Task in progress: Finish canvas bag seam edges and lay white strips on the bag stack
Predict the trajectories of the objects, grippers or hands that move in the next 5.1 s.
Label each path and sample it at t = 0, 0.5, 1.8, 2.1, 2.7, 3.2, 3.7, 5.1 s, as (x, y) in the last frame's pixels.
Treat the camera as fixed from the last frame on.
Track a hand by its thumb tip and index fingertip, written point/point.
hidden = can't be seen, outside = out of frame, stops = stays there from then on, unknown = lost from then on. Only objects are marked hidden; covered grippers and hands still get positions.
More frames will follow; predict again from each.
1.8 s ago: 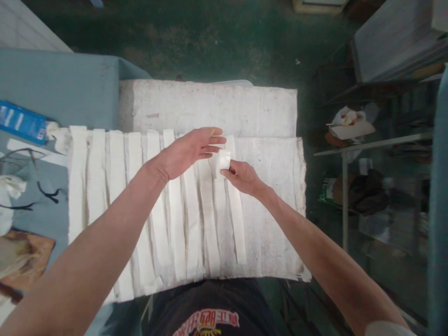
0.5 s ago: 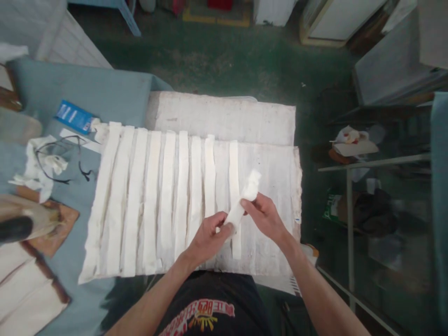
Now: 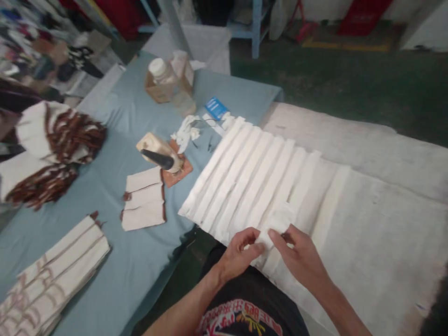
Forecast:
white fabric strip: (270, 233) (141, 280) hidden hidden hidden hidden hidden hidden
long white fabric strip: (329, 207) (329, 207) (329, 207) (329, 207) (329, 207) (329, 207) (329, 207) (327, 220)
left hand: (265, 245)/(262, 246) (127, 288)/(144, 291) unknown
right hand: (268, 230)/(271, 241) (139, 270)/(150, 269) (151, 286)/(157, 286) (188, 276)/(192, 278) (341, 246)/(338, 246) (321, 221)/(331, 222) (315, 220)/(327, 220) (327, 222)/(324, 221)

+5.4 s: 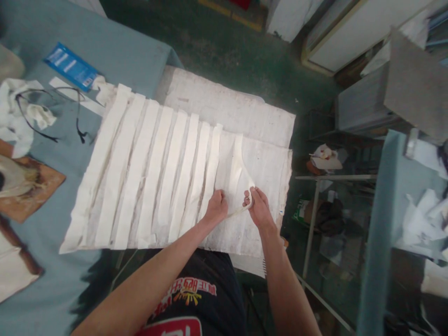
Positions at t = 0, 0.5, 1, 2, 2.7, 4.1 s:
long white fabric strip: (249, 185) (255, 184) (248, 186) (274, 89) (242, 157) outside
left hand: (228, 195)/(227, 194) (237, 194)/(235, 195) (243, 193)/(241, 192) (236, 182)/(235, 185) (207, 193)/(217, 201) outside
right hand: (249, 186)/(244, 191) (256, 176)/(255, 182) (253, 182)/(250, 197) (282, 67)/(293, 75) (240, 142)/(243, 163) outside

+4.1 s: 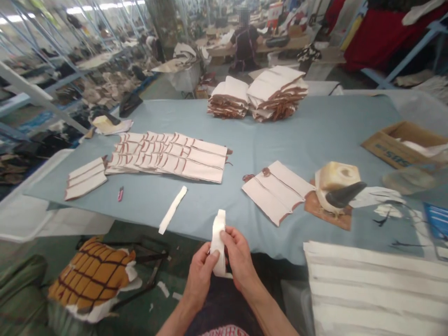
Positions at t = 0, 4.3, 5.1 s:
right hand: (219, 230)/(218, 233) outside outside

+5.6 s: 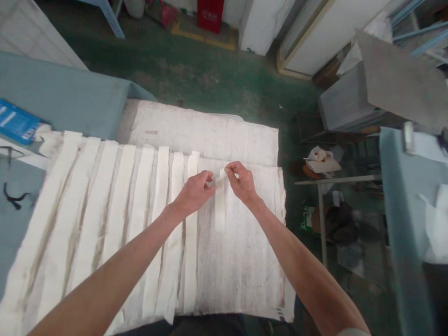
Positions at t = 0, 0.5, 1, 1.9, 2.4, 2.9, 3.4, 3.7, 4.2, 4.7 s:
short white fabric strip: (220, 199) (222, 196) (222, 199) (228, 280) outside outside hidden hidden outside outside
left hand: (212, 188)/(214, 179) (221, 185)/(217, 187) (225, 187)/(219, 191) (237, 298)/(234, 296) outside unknown
right hand: (227, 168)/(227, 171) (229, 169)/(229, 172) (230, 178)/(231, 180) (233, 247)/(235, 245) outside outside outside unknown

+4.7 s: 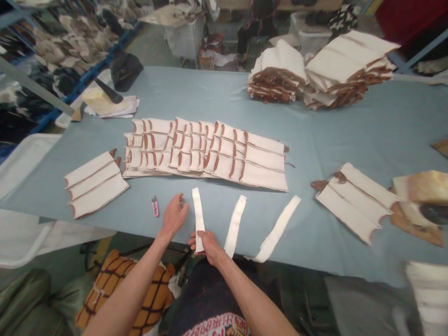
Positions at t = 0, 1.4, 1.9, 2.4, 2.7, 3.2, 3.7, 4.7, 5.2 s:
right hand: (193, 230)/(191, 234) outside outside outside outside outside outside outside outside

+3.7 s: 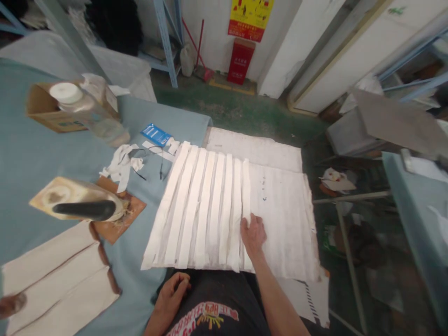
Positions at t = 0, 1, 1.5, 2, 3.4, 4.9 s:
long white fabric strip: (246, 207) (246, 207) (246, 207) (248, 210) (247, 211) (261, 204)
left hand: (191, 278)/(190, 285) (195, 281)/(193, 287) (204, 277)/(201, 283) (213, 272)/(212, 279) (256, 226)/(252, 224) (261, 225)/(257, 220)
right hand: (246, 218)/(251, 215) (249, 214)/(252, 213) (249, 213)/(252, 212) (252, 211)/(254, 209) (253, 212)/(249, 211) (258, 195)/(254, 195)

